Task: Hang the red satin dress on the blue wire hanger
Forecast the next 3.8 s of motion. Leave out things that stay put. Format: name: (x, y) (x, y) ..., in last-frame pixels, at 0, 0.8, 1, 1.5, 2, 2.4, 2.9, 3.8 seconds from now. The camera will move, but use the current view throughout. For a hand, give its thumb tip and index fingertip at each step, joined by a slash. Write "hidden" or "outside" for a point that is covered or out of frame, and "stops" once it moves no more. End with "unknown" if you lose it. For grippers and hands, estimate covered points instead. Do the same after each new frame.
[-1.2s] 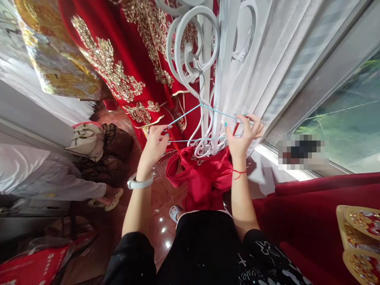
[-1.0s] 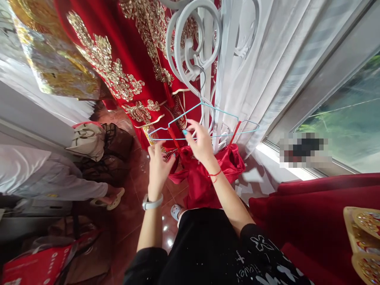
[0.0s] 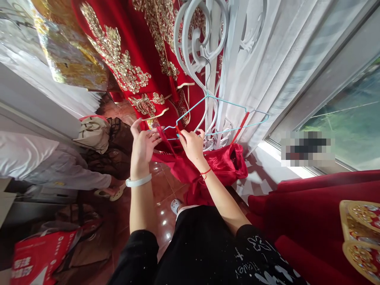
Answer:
red satin dress: (205, 168) (207, 170) (208, 170) (214, 166) (210, 168) (205, 170) (205, 166) (205, 164)
left hand: (152, 133)/(143, 120) (177, 127)/(175, 128) (176, 128)/(175, 128) (175, 126)/(173, 126) (174, 128)/(173, 127) (157, 143)/(149, 134) (171, 147)/(166, 142) (182, 131)/(180, 121)

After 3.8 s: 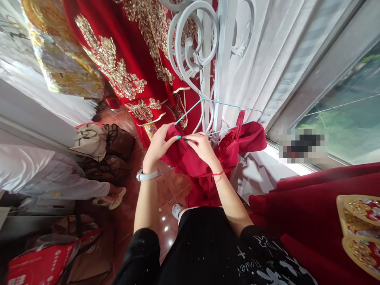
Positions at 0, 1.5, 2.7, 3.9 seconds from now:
left hand: (180, 135)/(178, 125) (221, 126)/(223, 121) (163, 130)/(164, 124) unknown
right hand: (186, 140)/(180, 141) (251, 131)/(255, 118) (239, 122)/(240, 113) (249, 117)/(241, 115)

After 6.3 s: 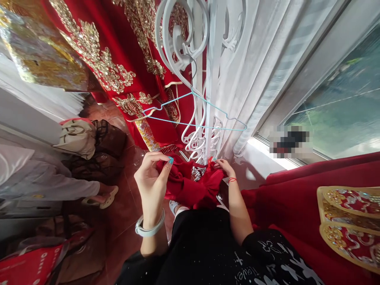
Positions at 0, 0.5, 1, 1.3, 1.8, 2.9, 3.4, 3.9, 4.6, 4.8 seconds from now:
red satin dress: (193, 185) (190, 188) (189, 182) (191, 182) (202, 177) (200, 177) (200, 178) (198, 176) stops
left hand: (172, 161)/(170, 160) (174, 166)/(174, 165) (165, 158)/(163, 157) (165, 156)/(163, 154) (160, 159)/(156, 152) (174, 153)/(167, 150) (174, 157)/(175, 149) (164, 160)/(172, 154) (152, 163)/(155, 165) (158, 163)/(160, 164)

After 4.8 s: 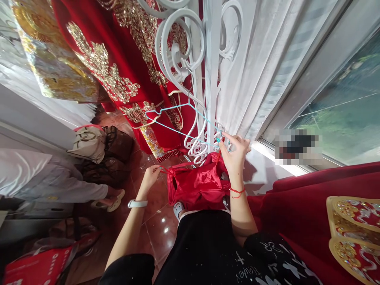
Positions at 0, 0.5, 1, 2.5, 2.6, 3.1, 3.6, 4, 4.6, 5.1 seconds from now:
red satin dress: (198, 184) (198, 180) (200, 176) (204, 177) (203, 178) (201, 178) (197, 177) (198, 176) (198, 175) (200, 174)
blue wire hanger: (189, 122) (197, 122) (198, 120) (197, 122) stops
left hand: (161, 168)/(163, 169) (145, 143)/(147, 140) (153, 128)/(155, 126) (167, 190)/(169, 180) (161, 187)/(164, 178) (151, 162)/(143, 154) (146, 142)/(134, 140) (167, 142)/(169, 134) (168, 145)/(171, 130) (171, 137)/(171, 136)
right hand: (222, 139)/(220, 134) (239, 118)/(237, 122) (238, 118)/(236, 119) (173, 144)/(171, 145) (173, 145)/(171, 147) (175, 146)/(173, 148) (175, 148)/(173, 151) (171, 153)/(175, 149) (173, 155)/(171, 146) (237, 164)/(239, 160)

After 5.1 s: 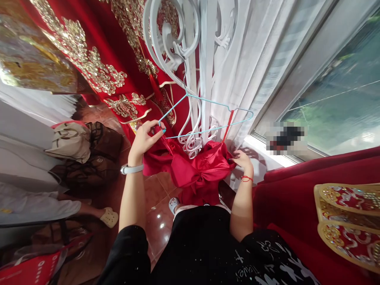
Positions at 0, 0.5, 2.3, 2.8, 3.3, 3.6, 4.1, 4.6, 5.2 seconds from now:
red satin dress: (196, 169) (199, 169) (197, 167) (190, 178) (199, 166) (198, 165) (196, 164) (198, 167) (196, 168)
left hand: (164, 132)/(164, 131) (163, 131)/(164, 130) (156, 134)/(163, 128) (150, 135)/(156, 130) (151, 142)/(137, 125) (158, 149)/(148, 137) (148, 148)/(142, 144) (151, 147)/(147, 144) (165, 137)/(162, 124)
right hand: (232, 158)/(234, 154) (255, 143)/(253, 140) (231, 139)/(226, 139) unknown

